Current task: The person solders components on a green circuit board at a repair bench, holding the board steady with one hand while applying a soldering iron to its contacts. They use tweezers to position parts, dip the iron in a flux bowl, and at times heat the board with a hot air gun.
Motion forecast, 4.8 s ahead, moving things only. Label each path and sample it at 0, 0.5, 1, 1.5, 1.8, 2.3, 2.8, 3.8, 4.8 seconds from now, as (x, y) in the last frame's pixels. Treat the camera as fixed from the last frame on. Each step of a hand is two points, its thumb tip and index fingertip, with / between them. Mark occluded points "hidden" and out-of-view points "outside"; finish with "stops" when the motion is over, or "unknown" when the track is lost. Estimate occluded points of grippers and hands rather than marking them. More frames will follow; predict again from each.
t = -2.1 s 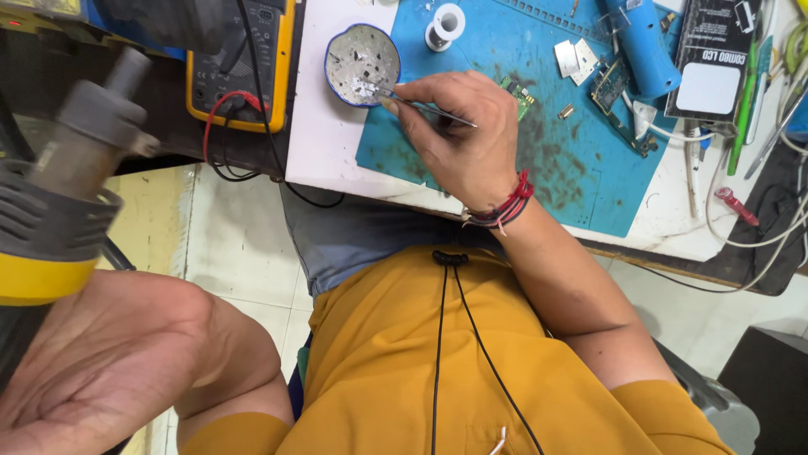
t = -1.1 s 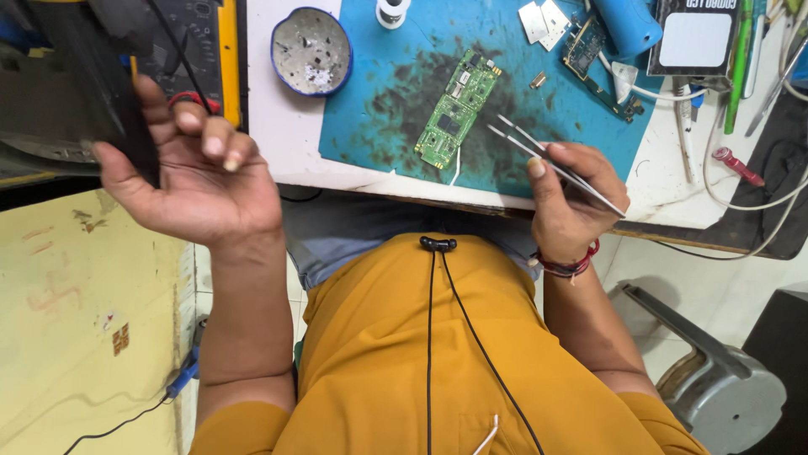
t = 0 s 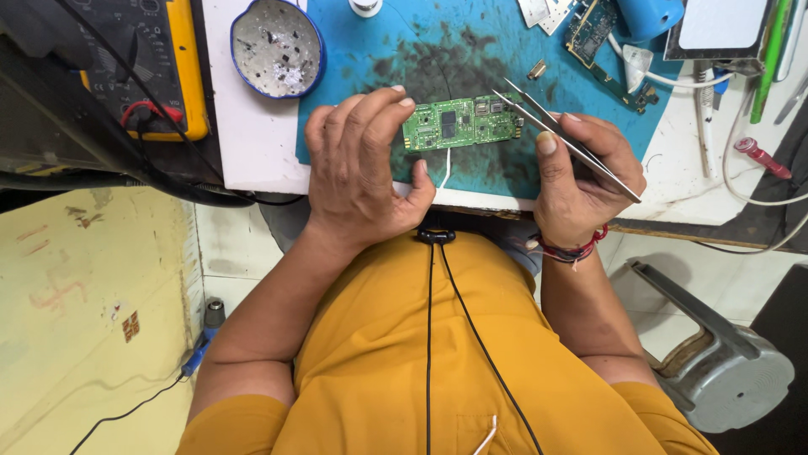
metal tweezers: (568, 142) (565, 129) (535, 104) (509, 123) (527, 115) (540, 136) (538, 140) (507, 154) (516, 151)
green circuit board: (462, 123) (467, 119) (465, 106) (438, 97) (446, 72) (447, 61) stops
small blue bowl: (276, 49) (276, 49) (276, 49) (276, 49) (276, 49) (276, 49) (369, 98) (405, 122) (408, 116)
left hand: (419, 158)/(405, 99) (423, 155)/(409, 96) (418, 133)/(393, 82) (465, 168)/(422, 96) (461, 153)/(431, 75) (311, 67)/outside (406, 127)/(315, 43) (444, 151)/(369, 82) (445, 146)/(372, 77)
right hand: (546, 136)/(569, 121) (546, 127)/(563, 106) (501, 113)/(515, 80) (484, 124)/(483, 105) (500, 120)/(502, 94) (534, 101)/(526, 81) (508, 135)/(533, 113) (476, 146)/(496, 134) (483, 145)/(501, 132)

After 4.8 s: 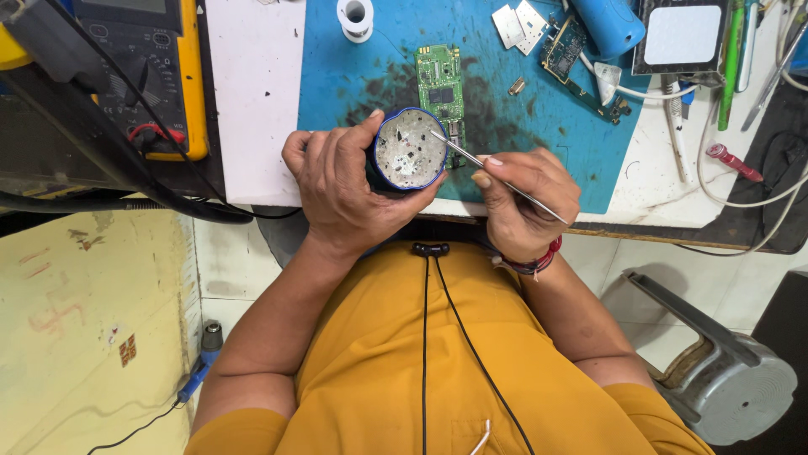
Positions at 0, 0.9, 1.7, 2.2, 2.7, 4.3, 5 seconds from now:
metal tweezers: (500, 178) (539, 157) (525, 161) (526, 162) (534, 159) (526, 182) (463, 236)
green circuit board: (442, 99) (442, 99) (442, 99) (439, 114) (439, 112) (453, 127) (444, 120)
small blue bowl: (409, 150) (284, 85) stops
left hand: (440, 173)/(378, 117) (384, 132)/(319, 83) (445, 176)/(422, 150) (445, 176)/(424, 147) (440, 173)/(424, 145) (430, 162)/(423, 158) (419, 200)/(433, 177)
right hand: (472, 172)/(487, 162) (517, 147)/(528, 140) (500, 147)/(511, 143) (501, 150)/(510, 144) (511, 149)/(520, 143) (497, 162)/(508, 163) (435, 213)/(444, 206)

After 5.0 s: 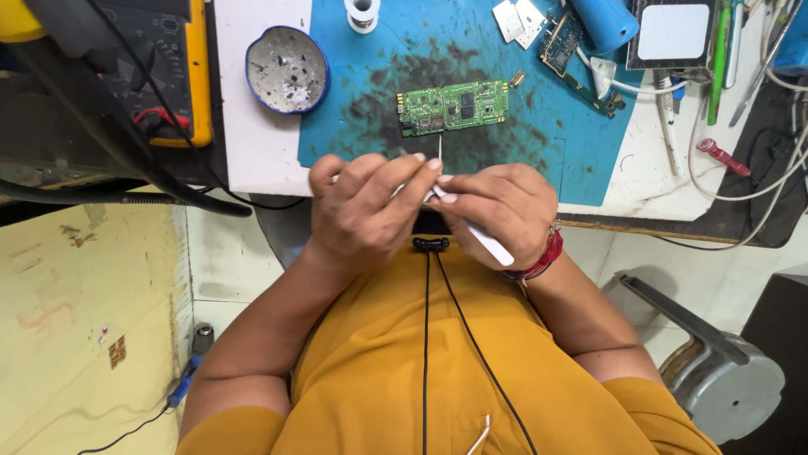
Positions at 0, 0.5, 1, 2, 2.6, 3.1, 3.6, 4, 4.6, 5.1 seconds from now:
metal tweezers: (465, 221) (218, 304) (102, 371) (385, 124) (392, 143) (391, 134) (393, 138) stops
dark grey soldering iron: hidden hidden (362, 29) (528, 157) (533, 192) stops
left hand: (420, 187)/(434, 162) (281, 256)/(257, 236) (160, 338)/(146, 304) (420, 121)/(416, 112) (429, 127)/(425, 118) stops

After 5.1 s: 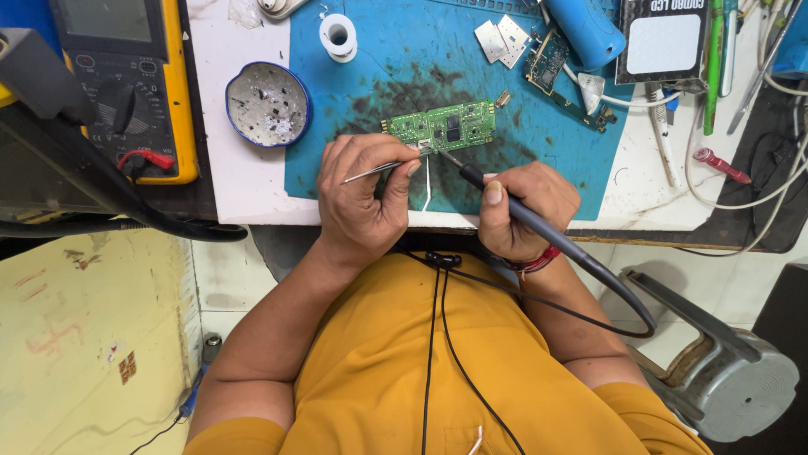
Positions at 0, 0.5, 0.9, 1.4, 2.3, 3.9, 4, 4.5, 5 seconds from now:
dark grey soldering iron: (519, 210) (521, 206) (520, 206) (556, 195) (594, 220) (520, 212) stops
right hand: (495, 178)/(499, 183) (495, 176)/(500, 182) (495, 173)/(498, 180) (547, 181)/(547, 169) (566, 184)/(565, 171) (478, 177)/(483, 174) stops

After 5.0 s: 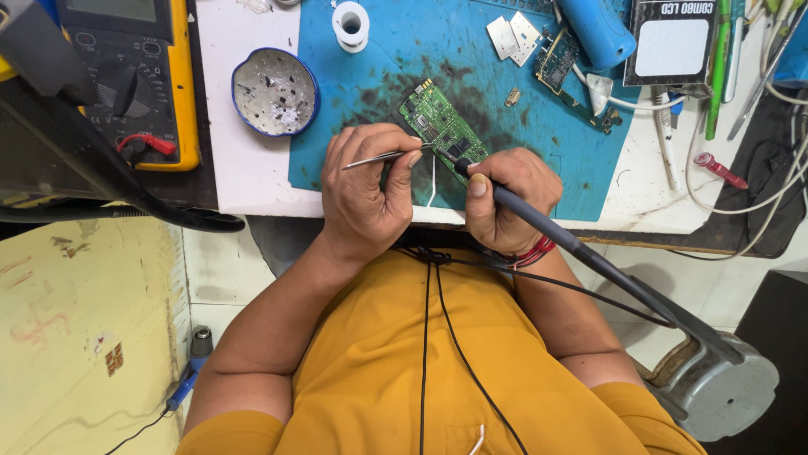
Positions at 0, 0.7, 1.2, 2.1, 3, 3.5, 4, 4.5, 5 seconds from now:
dark grey soldering iron: (518, 206) (518, 204) (519, 205) (521, 203) (522, 201) (521, 201) (520, 202) (503, 201) (492, 227)
right hand: (473, 169)/(481, 169) (476, 167)/(484, 167) (477, 166)/(483, 166) (477, 164)/(485, 165) (480, 163)/(486, 165) (478, 164)/(486, 165) (479, 165)/(487, 166) (481, 168)/(496, 144) (465, 201)/(473, 175)

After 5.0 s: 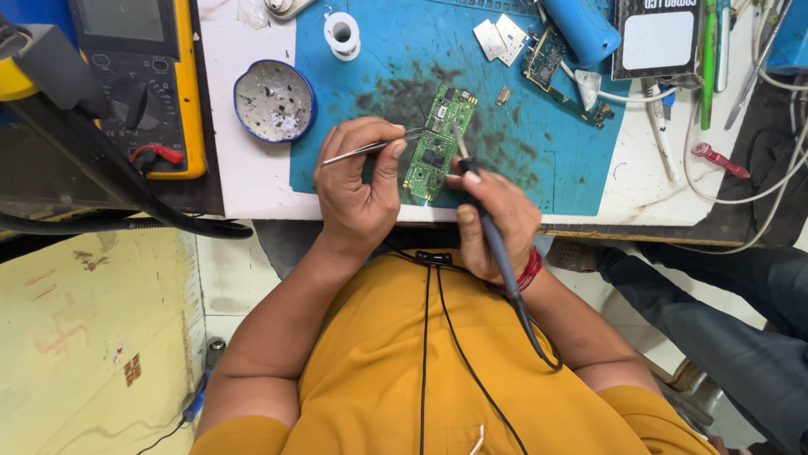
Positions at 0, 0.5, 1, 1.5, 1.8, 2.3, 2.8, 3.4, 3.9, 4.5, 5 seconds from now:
metal tweezers: (372, 147) (381, 149) (379, 154) (381, 161) stops
dark grey soldering iron: (487, 224) (466, 191) (492, 148) (508, 177) (523, 199) (519, 194) stops
left hand: (400, 140)/(395, 132) (409, 140)/(405, 131) (411, 148)/(406, 141) (413, 151)/(408, 145) stops
right hand: (460, 199)/(466, 173) (432, 191)/(455, 157) (477, 136)/(486, 100) (471, 152)/(492, 126) (485, 167)/(493, 164) (474, 160)/(483, 162) stops

